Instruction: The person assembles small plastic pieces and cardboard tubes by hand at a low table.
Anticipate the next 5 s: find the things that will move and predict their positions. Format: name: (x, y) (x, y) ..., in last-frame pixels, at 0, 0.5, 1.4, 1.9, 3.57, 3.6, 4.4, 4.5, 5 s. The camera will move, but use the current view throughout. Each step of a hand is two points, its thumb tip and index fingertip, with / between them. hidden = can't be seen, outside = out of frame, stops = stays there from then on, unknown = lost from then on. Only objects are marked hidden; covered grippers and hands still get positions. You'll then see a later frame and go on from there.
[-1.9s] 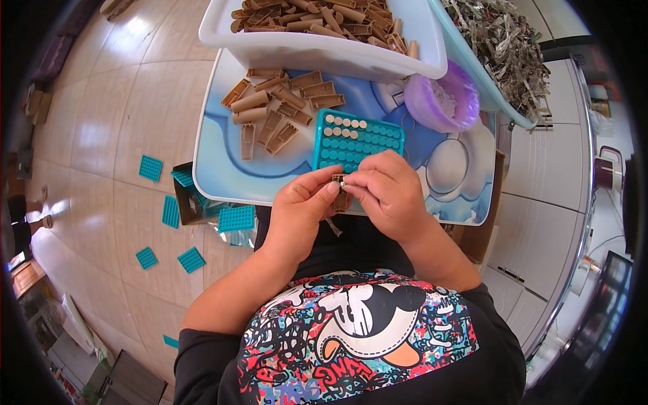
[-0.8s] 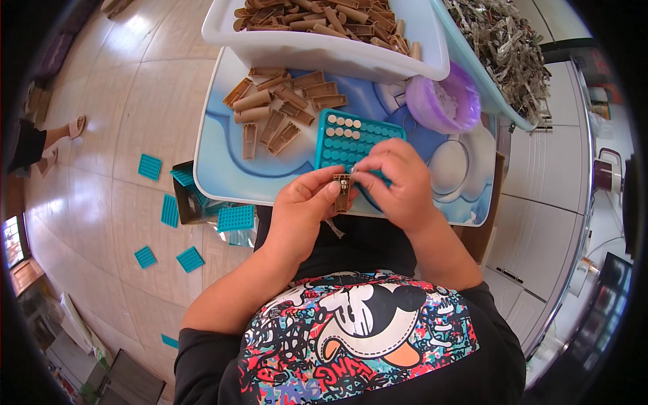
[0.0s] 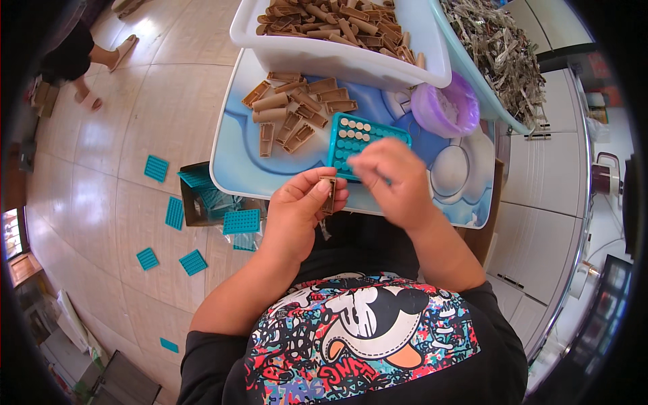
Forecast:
brown plastic casing half with light string: (328, 195) (320, 189) (354, 215) (354, 215) (377, 192) (377, 192) (368, 203) stops
brown plastic casing cover: (341, 106) (342, 105) (365, 217) (358, 214) (378, 190) (378, 190) (369, 202) stops
small white plastic tab: hidden hidden hidden hidden hidden hidden hidden (426, 162) (382, 202)
left hand: (325, 180)/(334, 172) (316, 173)/(325, 166) (348, 187)/(371, 185) (349, 190)/(370, 181) (369, 185)/(384, 174) (368, 185)/(384, 174) (364, 188)/(378, 180) stops
right hand: (360, 168)/(359, 162) (358, 105)/(366, 102) (356, 242)/(381, 212) (351, 238)/(373, 212) (460, 110)/(459, 106) (457, 106)/(457, 102) (452, 134)/(453, 127) (430, 164)/(435, 158) (390, 207)/(400, 203)

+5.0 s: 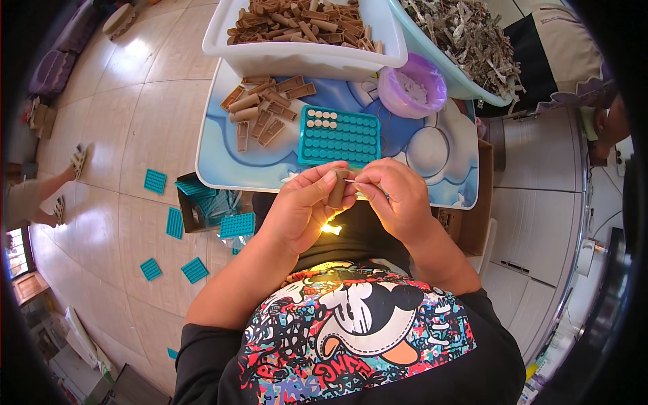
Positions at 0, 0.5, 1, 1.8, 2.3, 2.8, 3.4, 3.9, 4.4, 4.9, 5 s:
brown plastic casing half with light string: (336, 188) (337, 191) (339, 194) (345, 182) (358, 194) (493, 206) hidden hidden hidden hidden hidden
brown plastic casing cover: (338, 187) (339, 190) (341, 193) (349, 182) (358, 193) (493, 206) hidden hidden hidden hidden hidden
left hand: (330, 171)/(345, 164) (333, 175)/(344, 168) (335, 177)/(347, 172) (337, 179)/(339, 159) (341, 191)/(350, 175) (283, 149)/(295, 139) (306, 136)/(312, 125) (353, 109)/(358, 102) (414, 88)/(421, 76) (472, 39)/(466, 9) (480, 37)/(469, 5)
right hand: (359, 186)/(367, 180) (356, 190)/(362, 181) (358, 189)/(362, 186) (347, 195)/(351, 178) (361, 202)/(369, 185) (491, 212)/(493, 209) (522, 139)/(525, 134) (523, 77)/(525, 72) outside (490, 1)/outside outside

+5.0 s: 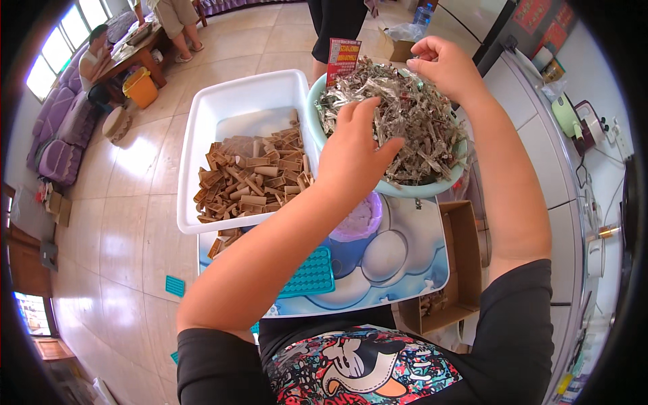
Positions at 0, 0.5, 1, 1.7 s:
left hand: (395, 143)/(377, 106) (386, 98)/(381, 98) (374, 82)/(368, 83) (351, 88)/(336, 74)
right hand: (409, 63)/(415, 52) (413, 59)/(419, 51) (387, 125)/(392, 111) (424, 70)/(425, 73)

